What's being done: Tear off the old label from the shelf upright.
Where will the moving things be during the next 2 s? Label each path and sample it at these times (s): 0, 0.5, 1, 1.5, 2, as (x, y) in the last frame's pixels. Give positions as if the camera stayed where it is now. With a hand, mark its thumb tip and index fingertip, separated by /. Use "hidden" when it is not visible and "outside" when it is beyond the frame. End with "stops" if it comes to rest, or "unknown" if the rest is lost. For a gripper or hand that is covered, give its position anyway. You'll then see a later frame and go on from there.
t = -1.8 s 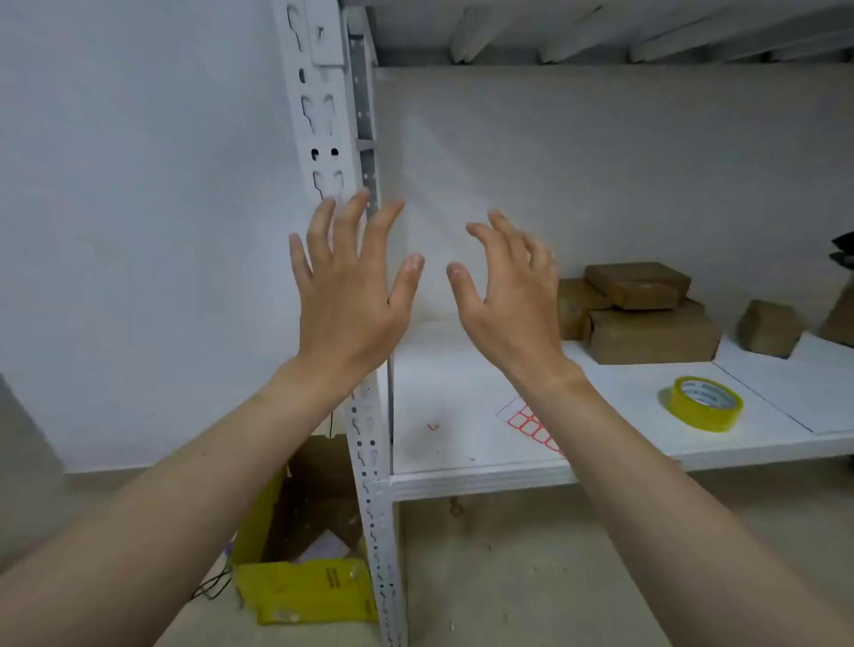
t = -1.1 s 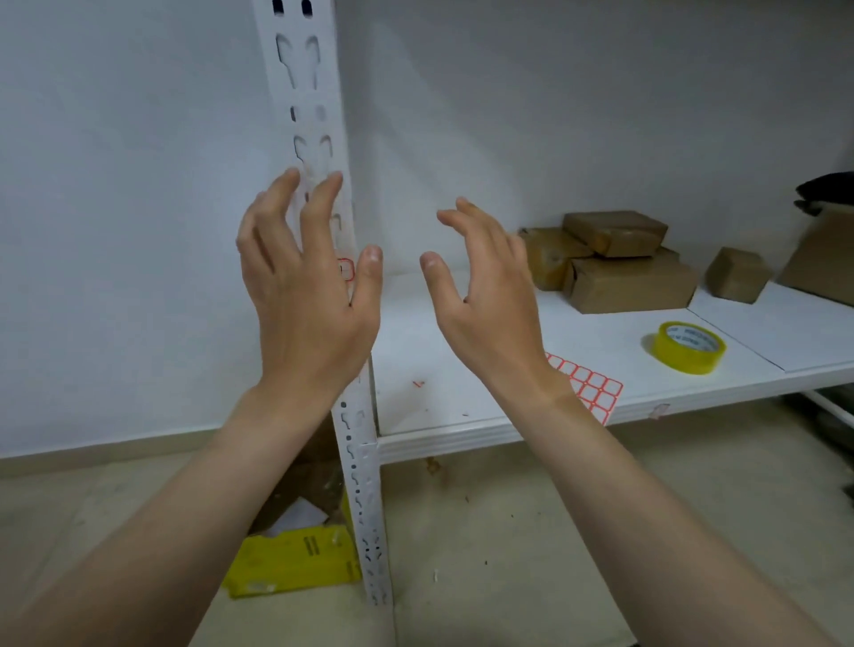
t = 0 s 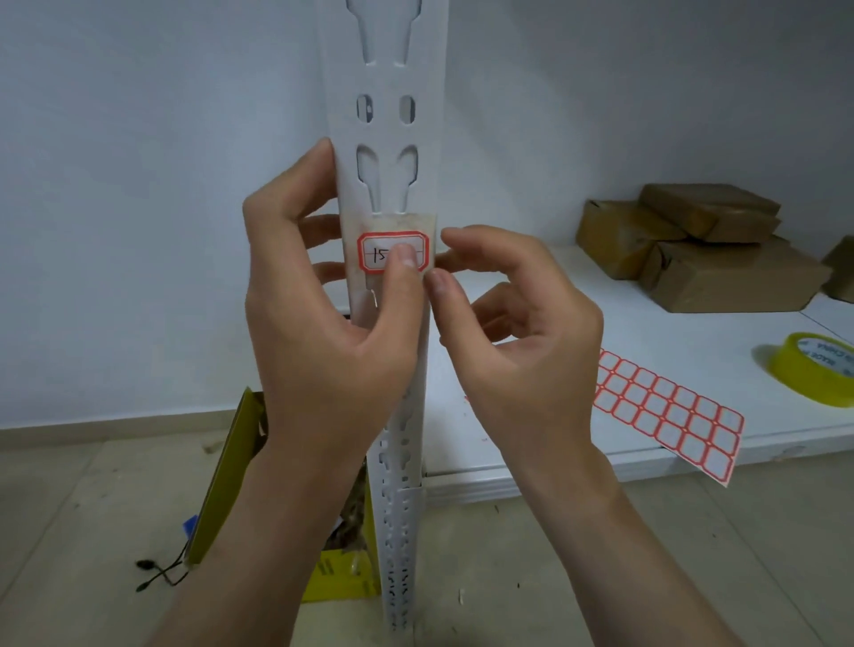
left hand: (408, 238)/(323, 160) (414, 228)/(329, 157) (408, 248)/(331, 188) (409, 230)/(330, 156) (407, 232)/(329, 159)
right hand: (442, 274)/(454, 237) (440, 259)/(443, 236) (436, 258)/(434, 240) stops

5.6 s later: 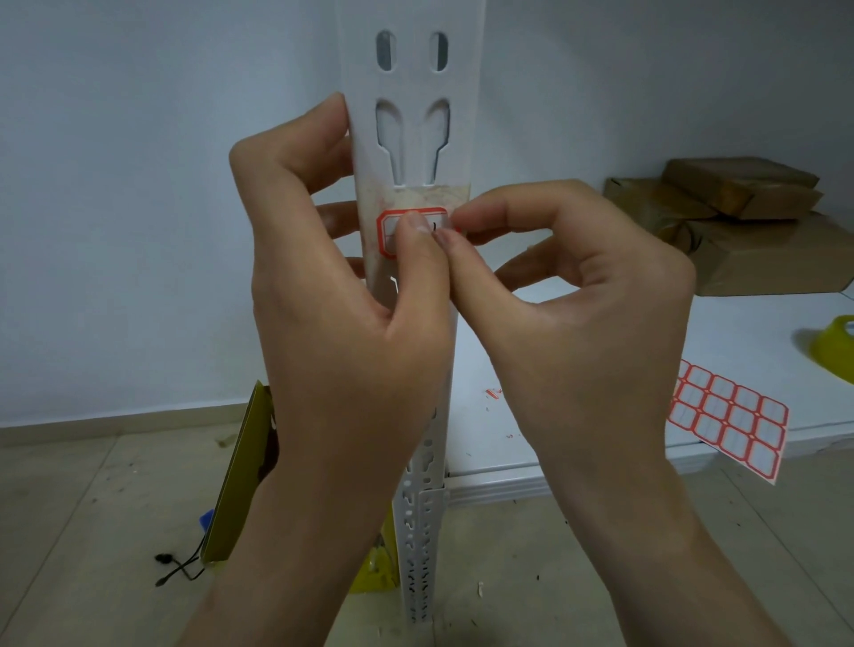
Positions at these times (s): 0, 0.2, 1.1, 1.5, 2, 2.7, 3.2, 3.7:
right hand: (449, 223)/(462, 211) (456, 231)/(476, 234) (460, 217)/(473, 212) (457, 215)/(459, 222) (454, 216)/(459, 228) (455, 222)/(457, 236) (453, 222)/(456, 235) (450, 227)/(456, 242)

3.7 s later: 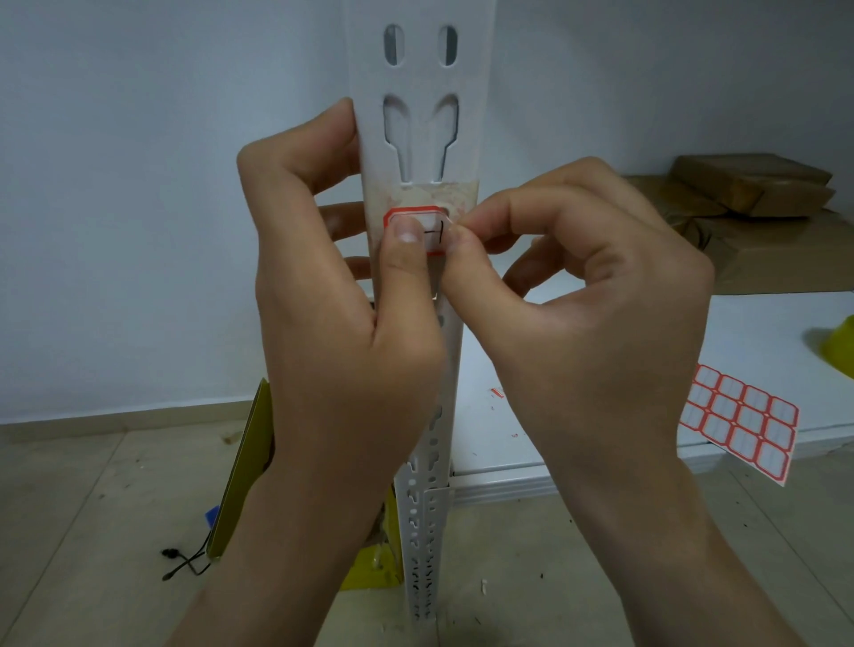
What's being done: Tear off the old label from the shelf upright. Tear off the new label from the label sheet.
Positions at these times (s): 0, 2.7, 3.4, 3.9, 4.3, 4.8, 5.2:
red-bordered label marked 15-1: (423, 229) (426, 236) (605, 291) (656, 383) (647, 421) (599, 474) (595, 470)
left hand: (407, 214)/(345, 134) (384, 218)/(331, 147) (474, 303)/(411, 197) (555, 373)/(607, 357) (530, 397)/(549, 384) (514, 411)/(524, 404) (518, 413)/(524, 405)
right hand: (457, 224)/(464, 239) (447, 252)/(452, 262) (569, 270)/(578, 287) (604, 352)/(621, 365) (606, 397)/(618, 386) (543, 444)/(552, 400) (538, 440)/(543, 399)

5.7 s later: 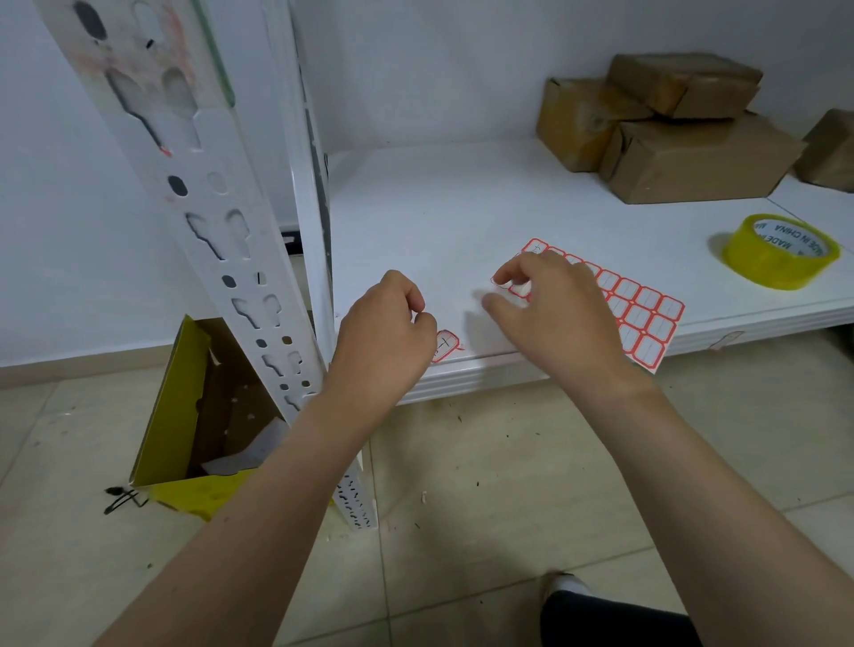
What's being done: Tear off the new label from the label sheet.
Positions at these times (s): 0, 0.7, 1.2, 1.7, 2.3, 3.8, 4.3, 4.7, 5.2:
sheet of red-bordered labels: (621, 306) (567, 295) (557, 274) (482, 294) (516, 312) (527, 316) (548, 296) (484, 221) (484, 221)
red-bordered label marked 15-3: (535, 247) (535, 247) (507, 218) (478, 188) (516, 232) (506, 222) (570, 196) (557, 198) (472, 195)
left hand: (415, 313)/(421, 307) (460, 301)/(466, 293) (486, 280)/(485, 277) (452, 256)/(454, 248) (464, 211)/(454, 191) (486, 226)/(497, 239) (466, 240)/(481, 244) (493, 215)/(498, 196) (430, 190)/(478, 182)
right hand: (488, 289)/(496, 275) (527, 354)/(540, 290) (552, 318)/(529, 276) (470, 284)/(470, 263) (515, 245)/(536, 191) (516, 217)/(519, 227) (588, 177)/(581, 191) (563, 191)/(562, 211) (473, 186)/(483, 209)

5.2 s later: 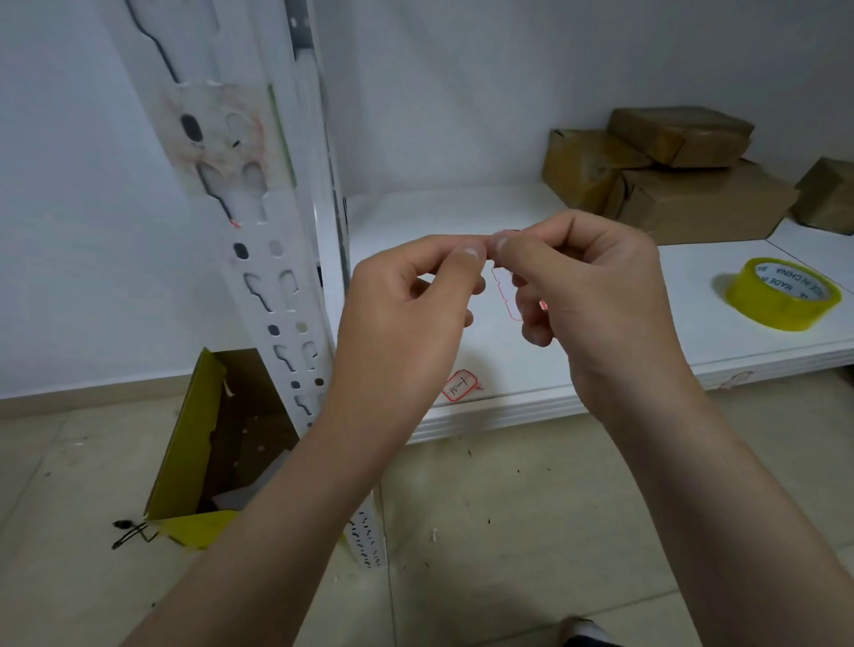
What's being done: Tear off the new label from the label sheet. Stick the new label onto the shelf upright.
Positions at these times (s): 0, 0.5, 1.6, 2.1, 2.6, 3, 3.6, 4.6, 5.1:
red-bordered label marked 15-3: (492, 247) (475, 225) (534, 226) (518, 219) (488, 200) (414, 188) (249, 173) (212, 140) (212, 139)
left hand: (460, 249)/(504, 243) (429, 235)/(460, 238) (478, 220)/(498, 212) (469, 221)/(483, 209) (441, 205)/(457, 209) (371, 191)/(393, 203) (217, 172)/(244, 181) (168, 98)/(167, 127) (175, 108)/(166, 139)
right hand: (499, 245)/(509, 267) (492, 205)/(502, 220) (533, 212)/(553, 232) (521, 206)/(541, 227) (480, 189)/(506, 211) (417, 175)/(434, 196) (268, 154)/(254, 138) (245, 126)/(246, 144) (238, 127)/(243, 138)

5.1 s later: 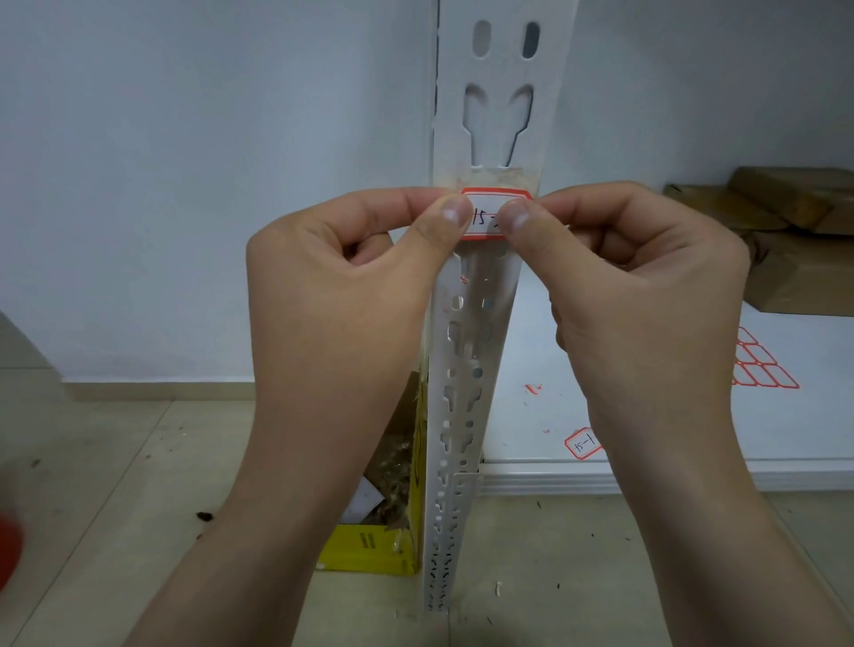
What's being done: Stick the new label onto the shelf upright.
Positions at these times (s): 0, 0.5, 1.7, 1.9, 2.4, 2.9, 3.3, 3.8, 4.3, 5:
left hand: (467, 185)/(469, 214) (469, 194)/(469, 211) (469, 196)/(472, 202) (463, 192)/(461, 194) (487, 196)/(439, 147) (464, 184)/(449, 160) (439, 191)/(446, 168) (427, 192)/(445, 171) (430, 195)/(443, 176) (454, 180)/(441, 163)
right hand: (506, 201)/(525, 215) (505, 196)/(526, 217) (496, 203)/(521, 223) (495, 205)/(520, 225) (503, 201)/(523, 214) (542, 196)/(566, 197) (504, 213)/(529, 217) (523, 212)/(531, 218) (522, 205)/(533, 215) (507, 185)/(540, 166)

